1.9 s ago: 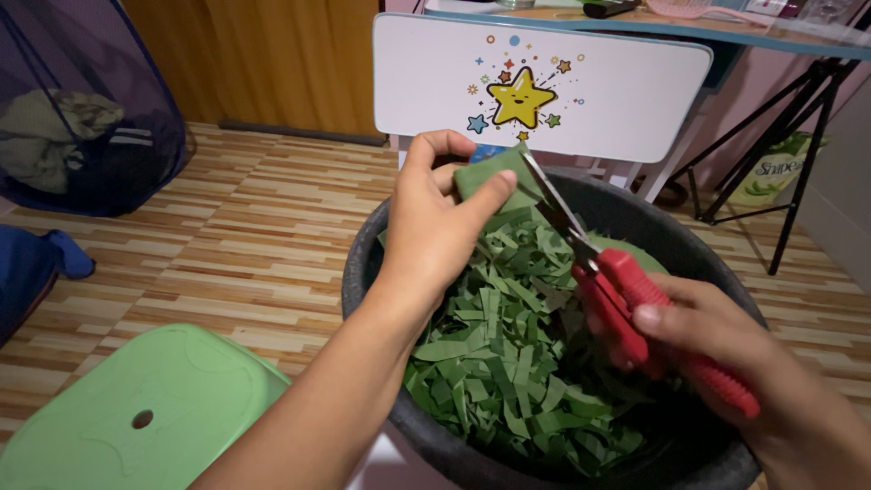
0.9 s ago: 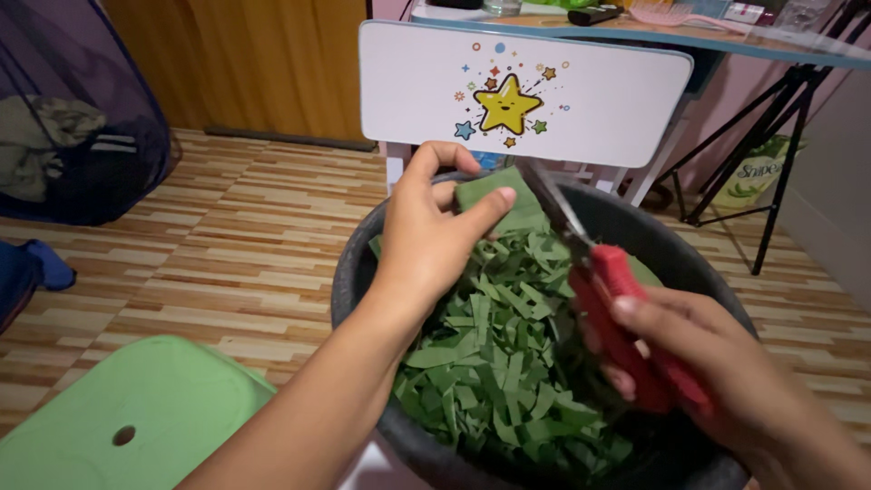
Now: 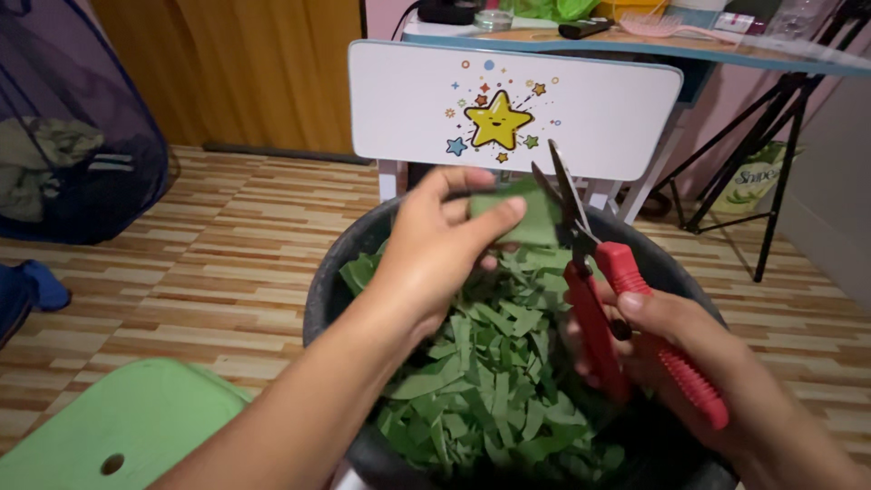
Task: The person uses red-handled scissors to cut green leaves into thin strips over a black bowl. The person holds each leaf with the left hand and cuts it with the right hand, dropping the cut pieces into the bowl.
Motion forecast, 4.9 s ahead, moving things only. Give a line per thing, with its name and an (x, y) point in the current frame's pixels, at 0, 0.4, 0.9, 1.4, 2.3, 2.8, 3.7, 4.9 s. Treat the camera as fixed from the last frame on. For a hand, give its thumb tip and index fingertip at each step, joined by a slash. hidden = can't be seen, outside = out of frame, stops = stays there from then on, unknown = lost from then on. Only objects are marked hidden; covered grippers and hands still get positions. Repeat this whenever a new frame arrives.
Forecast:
red-handled scissors: (597, 265) (588, 282) (593, 290) (597, 289) (597, 295) (594, 292) (593, 299) (588, 301)
small green leaf piece: (519, 214) (505, 184) (515, 201) (517, 199) (526, 204) (530, 212) (511, 205) (508, 206)
left hand: (516, 206)/(492, 185) (500, 168)/(468, 171) (521, 187)/(488, 189) (511, 203)/(494, 187) (517, 218)/(520, 205) (518, 225)/(520, 209) (513, 219)/(476, 176) (519, 219)/(483, 208)
right hand: (631, 295)/(588, 290) (617, 324)/(576, 316) (628, 323)/(629, 328) (610, 329)/(596, 339) (624, 324)/(588, 335) (616, 325)/(597, 342) (622, 332)/(598, 347) (616, 334)/(597, 354)

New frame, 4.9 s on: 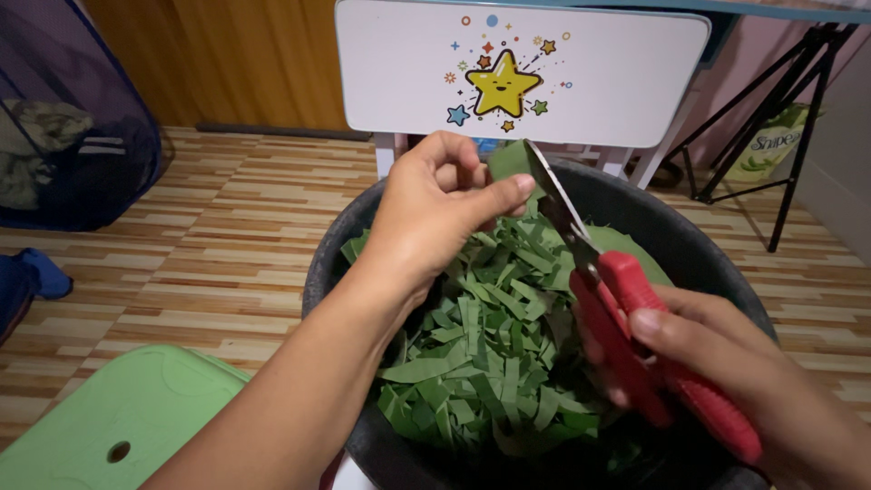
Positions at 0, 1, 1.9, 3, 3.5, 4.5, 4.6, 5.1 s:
red-handled scissors: (602, 274) (614, 269) (605, 267) (600, 272) (606, 275) (632, 254) (628, 256) (594, 279)
small green leaf piece: (512, 167) (518, 169) (528, 185) (519, 169) (518, 167) (501, 173) (509, 168) (508, 163)
left hand: (524, 182)/(483, 172) (505, 171)/(470, 144) (518, 181)/(484, 140) (506, 167)/(485, 142) (512, 171)/(500, 153) (494, 167)/(486, 138) (496, 166)/(480, 132) (509, 176)/(460, 150)
right hand: (634, 310)/(610, 330) (649, 304)/(600, 315) (634, 305)/(618, 330) (625, 318)/(607, 319) (646, 314)/(610, 332) (678, 288)/(618, 287) (652, 294)/(623, 304) (620, 318)/(605, 328)

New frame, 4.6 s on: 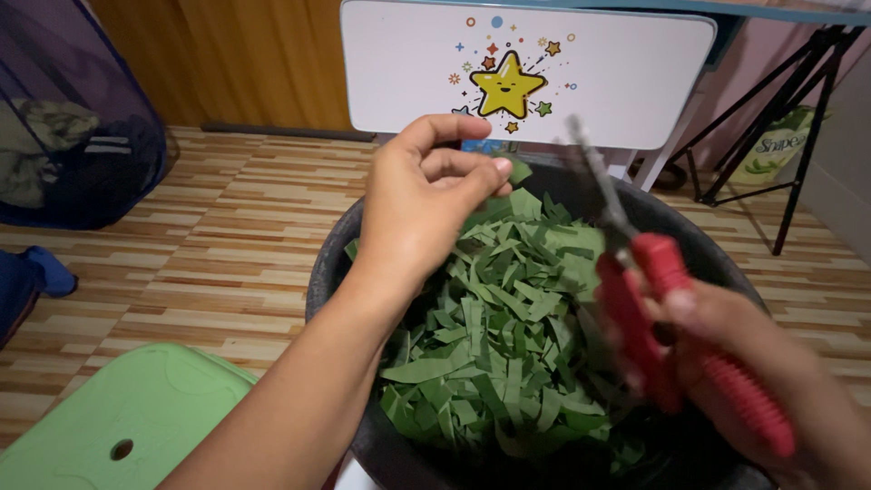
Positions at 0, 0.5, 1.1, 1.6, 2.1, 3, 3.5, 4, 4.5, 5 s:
red-handled scissors: (633, 257) (598, 280) (650, 241) (700, 203) (810, 191) (726, 223) (716, 225) (649, 250) (646, 256) (619, 273)
large green leaf piece: (585, 256) (585, 256) (585, 256) (602, 268) (603, 237) (518, 278) (532, 212) (505, 112) (478, 117) (453, 91)
left hand: (501, 167)/(485, 133) (514, 176)/(465, 150) (517, 236)/(501, 204) (611, 416)/(613, 390) (545, 236)/(546, 219) (534, 226)/(493, 207) (495, 160)/(494, 153) (491, 142)/(463, 40) (476, 141)/(442, 37) (485, 162)/(390, 30)
right hand: (656, 295)/(627, 306) (624, 319)/(608, 329) (688, 268)/(638, 279) (749, 233)/(660, 239) outside/(709, 210) (789, 278)/(669, 244) (780, 281)/(666, 248) (699, 281)/(633, 275) (697, 295)/(630, 282) (660, 305)/(613, 305)

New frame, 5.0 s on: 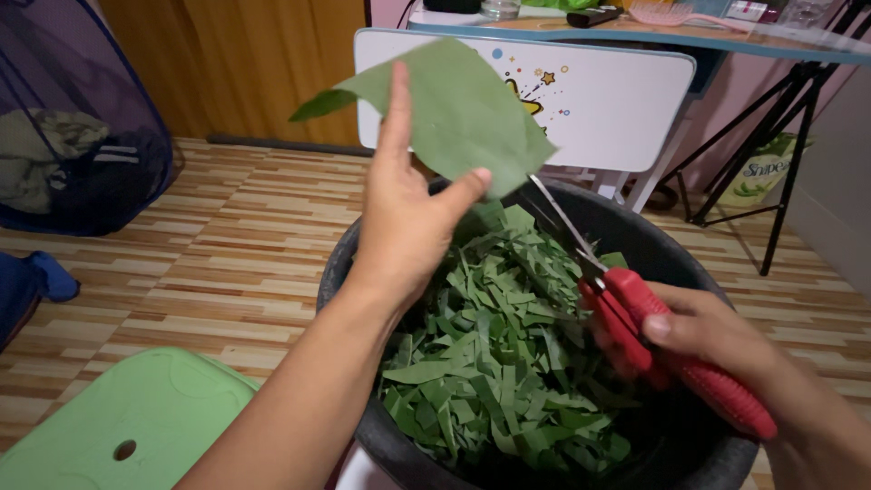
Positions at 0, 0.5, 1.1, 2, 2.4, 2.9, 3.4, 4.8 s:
red-handled scissors: (608, 284) (606, 281) (607, 280) (598, 277) (603, 274) (603, 276) (603, 268) (677, 257)
large green leaf piece: (456, 116) (506, 135) (511, 148) (525, 165) (544, 198) (545, 204) (549, 267) (557, 278)
left hand: (485, 180)/(401, 62) (522, 205)/(447, 80) (527, 203)/(465, 80) (534, 225)/(502, 111) (569, 245)/(532, 129) (544, 234)/(520, 112) (565, 314)/(566, 161) (567, 268)/(596, 254)
right hand: (645, 314)/(603, 316) (634, 315)/(607, 315) (633, 312)/(604, 316) (622, 309)/(590, 307) (628, 307)/(592, 305) (626, 312)/(587, 307) (634, 305)/(602, 301) (741, 310)/(624, 250)

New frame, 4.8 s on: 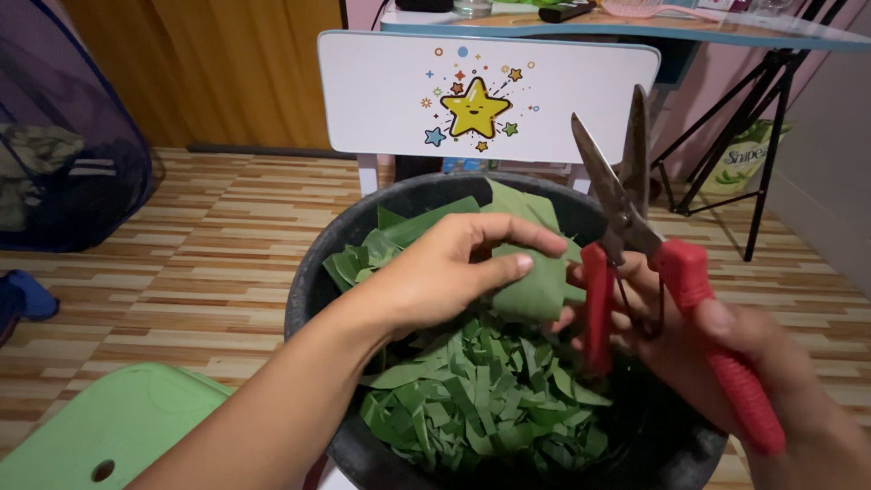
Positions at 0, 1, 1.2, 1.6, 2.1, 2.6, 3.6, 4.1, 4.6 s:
red-handled scissors: (640, 252) (608, 280) (615, 257) (590, 270) (591, 270) (589, 265) (591, 271) (603, 262) (590, 274)
large green leaf piece: (528, 276) (520, 227) (502, 214) (494, 204) (509, 237) (503, 249) (488, 236) stops
left hand: (533, 267)/(562, 251) (515, 231)/(518, 191) (487, 225)/(491, 203) (493, 204)/(513, 179) (509, 231)/(524, 207) (508, 242)/(529, 221) (485, 223)/(514, 202) (494, 209)/(491, 195) (502, 211)/(506, 205)
right hand: (697, 303)/(592, 247) (663, 335)/(573, 286) (650, 291)/(597, 273) (620, 304)/(586, 294) (617, 301)/(590, 303) (615, 298)/(593, 304) (619, 300)/(592, 308) (638, 284)/(591, 296) (629, 299)/(588, 305)

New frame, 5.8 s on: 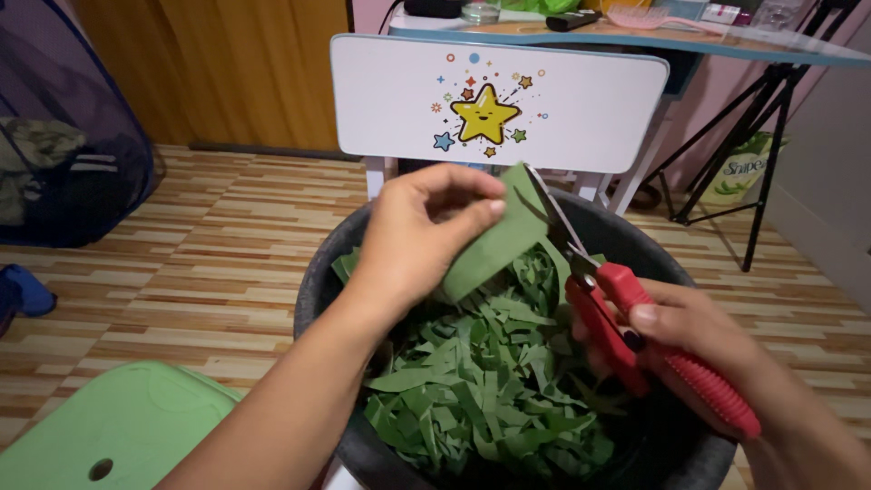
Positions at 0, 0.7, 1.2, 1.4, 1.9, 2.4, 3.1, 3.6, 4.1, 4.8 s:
large green leaf piece: (497, 235) (496, 238) (501, 247) (500, 247) (507, 245) (482, 213) (497, 228) (499, 237) (502, 246) (502, 222)
left hand: (498, 210)/(499, 196) (500, 209)/(512, 196) (508, 224)/(523, 211) (506, 220)/(523, 210) (510, 230)/(515, 212) (476, 200)/(489, 183) (497, 212)/(507, 199) (501, 219)/(515, 209) (502, 225)/(522, 216) (501, 223)/(512, 208)
right hand: (639, 312)/(590, 312) (633, 305)/(597, 309) (635, 304)/(597, 310) (629, 303)/(597, 306) (626, 298)/(596, 305) (643, 304)/(599, 302) (635, 308)/(595, 304) (630, 307)/(596, 313) (623, 305)/(595, 305) (634, 302)/(590, 303)

